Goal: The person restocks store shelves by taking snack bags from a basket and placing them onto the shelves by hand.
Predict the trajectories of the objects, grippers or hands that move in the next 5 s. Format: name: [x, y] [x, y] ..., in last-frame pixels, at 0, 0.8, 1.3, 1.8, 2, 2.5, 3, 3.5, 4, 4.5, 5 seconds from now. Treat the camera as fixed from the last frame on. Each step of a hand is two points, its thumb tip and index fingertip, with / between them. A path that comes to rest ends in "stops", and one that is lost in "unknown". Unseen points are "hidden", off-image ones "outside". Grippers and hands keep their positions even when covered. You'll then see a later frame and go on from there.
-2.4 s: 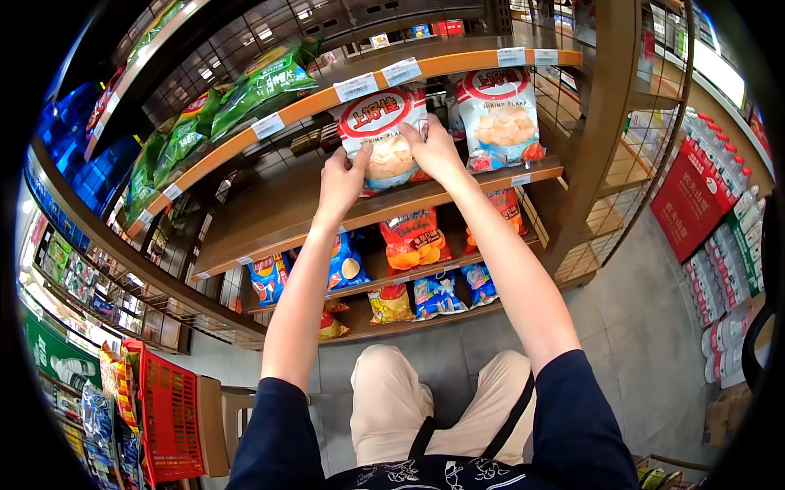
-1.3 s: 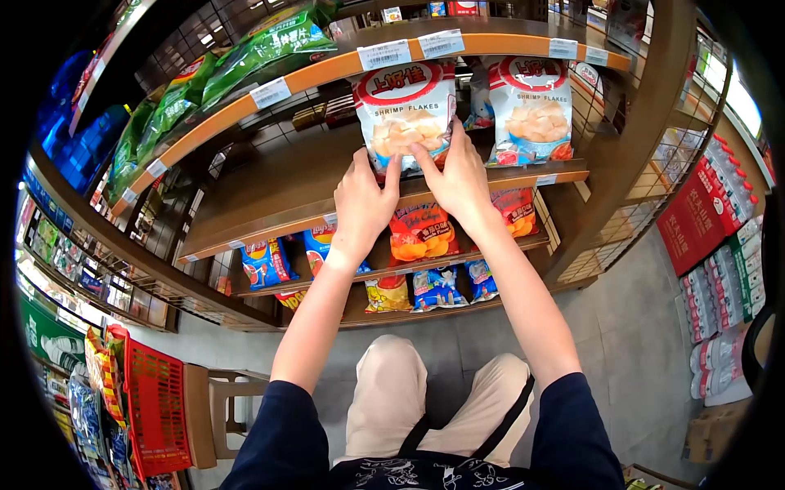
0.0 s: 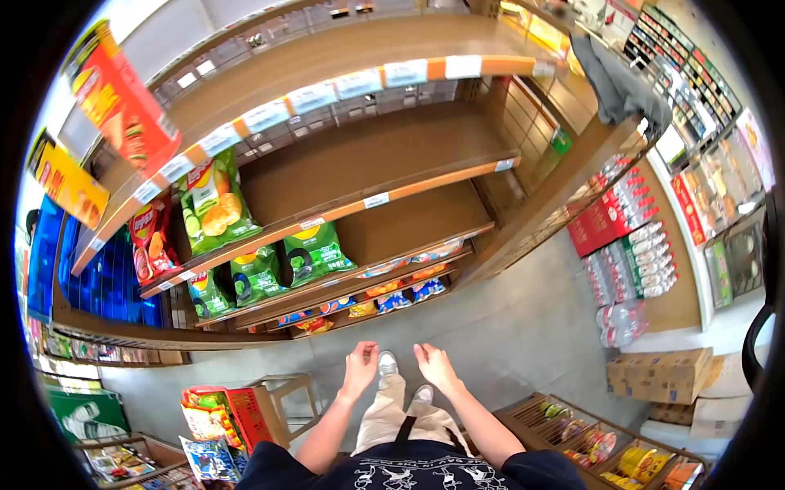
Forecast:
blue and white fish cracker bag: [210, 459] [210, 459] [210, 459] [210, 459] [210, 459] [210, 459] [228, 477] [231, 472] [217, 474] [212, 448] [304, 421]
left hand: [375, 347]/[373, 345] [340, 366]/[349, 363] [331, 432]/[341, 426] [273, 489]/[286, 488] outside outside outside outside outside [183, 486]/[180, 472] [270, 466]/[265, 448]
right hand: [417, 348]/[419, 354] [406, 328]/[407, 324] [381, 342]/[380, 340] [291, 433]/[291, 426] [268, 459]/[268, 453] [246, 485]/[245, 480] [206, 483]/[201, 470] [213, 483]/[206, 471] outside/[186, 477] [192, 486]/[184, 461] [288, 470]/[290, 443]

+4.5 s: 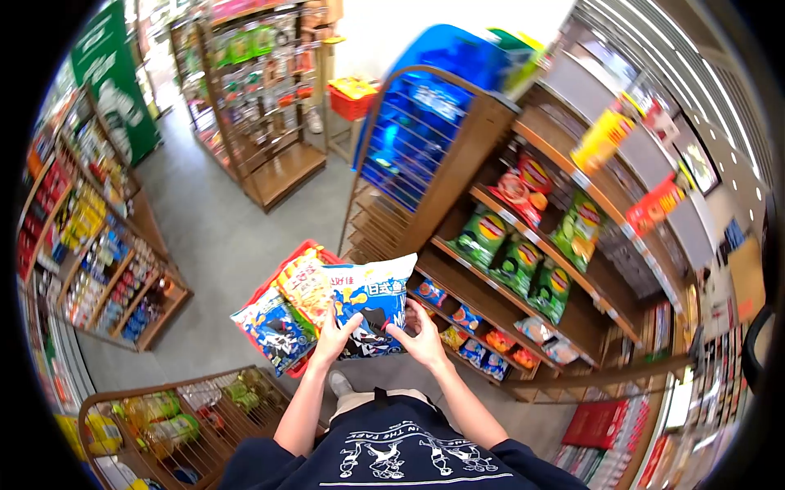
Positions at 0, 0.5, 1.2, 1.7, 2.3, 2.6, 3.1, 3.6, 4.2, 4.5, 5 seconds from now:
blue and white fish cracker bag: [370, 307] [508, 362] [552, 371] [543, 338] [493, 332] [490, 338] [493, 340] [515, 292] [520, 279] [520, 282] [523, 287]
left hand: [362, 315]/[348, 295] [540, 366]/[530, 354] [584, 374]/[574, 366] [562, 345]/[553, 333] [497, 334]/[493, 324] [490, 340]/[490, 328] [477, 346]/[483, 332] [506, 299]/[508, 291] [522, 283]/[519, 274] [520, 282]/[517, 273] [507, 306]/[504, 303]
right hand: [388, 328]/[407, 299] [554, 375]/[550, 361] [588, 383]/[581, 376] [571, 348]/[568, 337] [499, 341]/[505, 331] [496, 348]/[502, 338] [504, 347]/[515, 334] [516, 308]/[526, 300] [523, 283]/[525, 282] [520, 290]/[532, 291] [510, 309]/[518, 306]

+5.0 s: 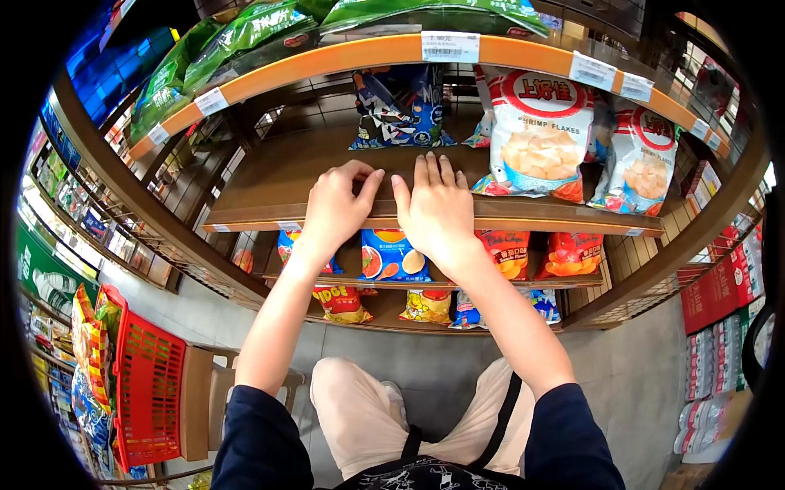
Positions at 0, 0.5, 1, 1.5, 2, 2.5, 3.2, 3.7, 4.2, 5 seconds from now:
red and yellow striped prawn crackers bag: [90, 343] [90, 343] [90, 343] [90, 343] [90, 343] [90, 343] [90, 343] [90, 343] [90, 343] [89, 364]
left hand: [379, 175]/[372, 179] [386, 159]/[376, 167] [323, 176]/[318, 184] [82, 184]/[103, 207] unknown
right hand: [398, 179]/[427, 159] [409, 165]/[427, 153] [330, 155]/[369, 152] [199, 113]/[279, 132] [193, 23]/[262, 65] unknown

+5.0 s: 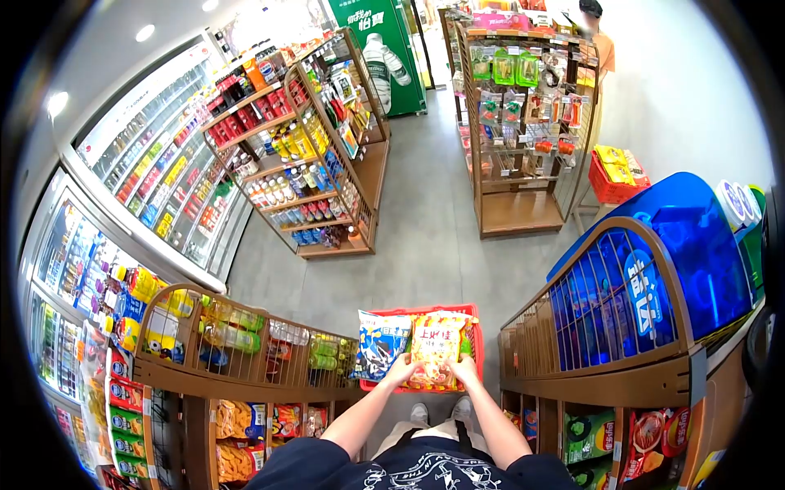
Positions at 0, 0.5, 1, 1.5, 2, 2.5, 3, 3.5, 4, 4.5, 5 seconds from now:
red and yellow striped prawn crackers bag: [437, 349] [433, 342] [434, 353] [470, 417] outside outside outside outside outside outside outside
left hand: [422, 361]/[413, 356] [410, 360]/[406, 346] [389, 355]/[395, 336] [436, 431]/[452, 409] outside outside outside outside outside outside outside
right hand: [443, 360]/[455, 356] [433, 355]/[448, 351] [410, 360]/[431, 353] [446, 446]/[471, 432] outside outside outside outside outside outside outside

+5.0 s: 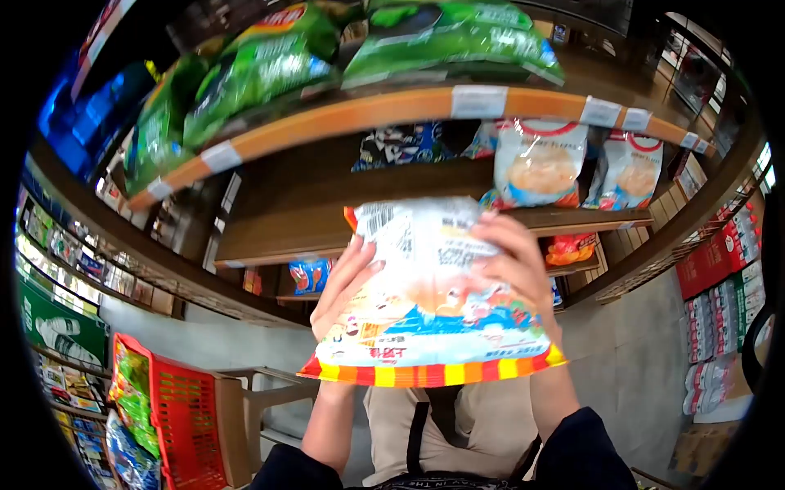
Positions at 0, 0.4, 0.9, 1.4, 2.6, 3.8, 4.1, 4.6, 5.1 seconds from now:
red and yellow striped prawn crackers bag: [429, 294] [396, 251] [375, 177] [385, 165] [391, 176] stops
left hand: [403, 294]/[386, 253] [362, 269]/[351, 242] [360, 200]/[350, 188] [385, 196]/[347, 176] [389, 245]/[384, 232] [314, 150]/[295, 67] unknown
right hand: [475, 275]/[483, 246] [428, 269]/[445, 208] [392, 182]/[406, 148] [398, 167]/[443, 137] [406, 336]/[412, 333] [698, 308]/[686, 230] unknown

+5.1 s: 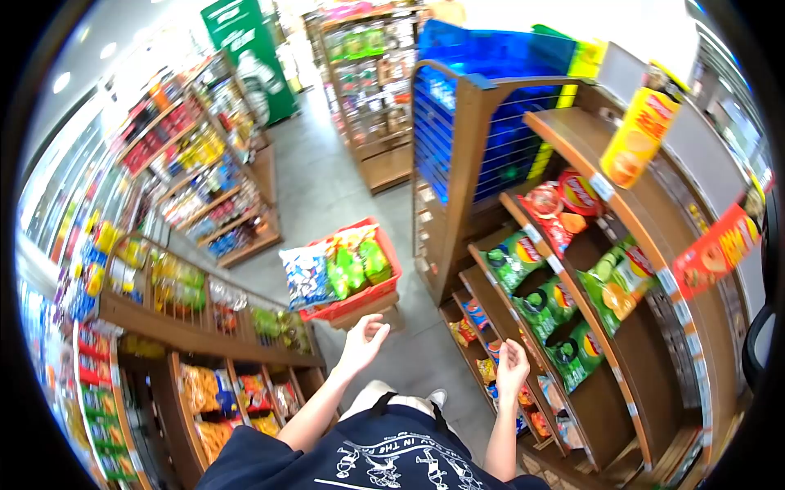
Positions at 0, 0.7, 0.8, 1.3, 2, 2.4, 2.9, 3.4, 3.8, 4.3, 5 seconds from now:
blue and white fish cracker bag: [307, 274] [307, 274] [307, 274] [309, 279] [312, 276] [309, 270] [305, 251] [348, 267] [395, 300] [466, 385] [485, 384]
left hand: [387, 329]/[380, 318] [293, 298]/[293, 296] [281, 289]/[282, 289] [275, 279]/[267, 283] [287, 263]/[281, 272] [284, 246]/[276, 256] [269, 235]/[264, 240] [284, 256]/[293, 252] [334, 291]/[348, 282] [445, 415]/[450, 396] [474, 404]/[484, 387]
right hand: [504, 345]/[507, 341] [388, 302]/[392, 298] [358, 292]/[362, 287] [285, 272]/[292, 265] [305, 258]/[316, 268] [305, 246]/[316, 262] [289, 230]/[299, 241] [325, 255]/[325, 263] [362, 300]/[374, 300] [468, 429]/[476, 421] [493, 422]/[510, 409]

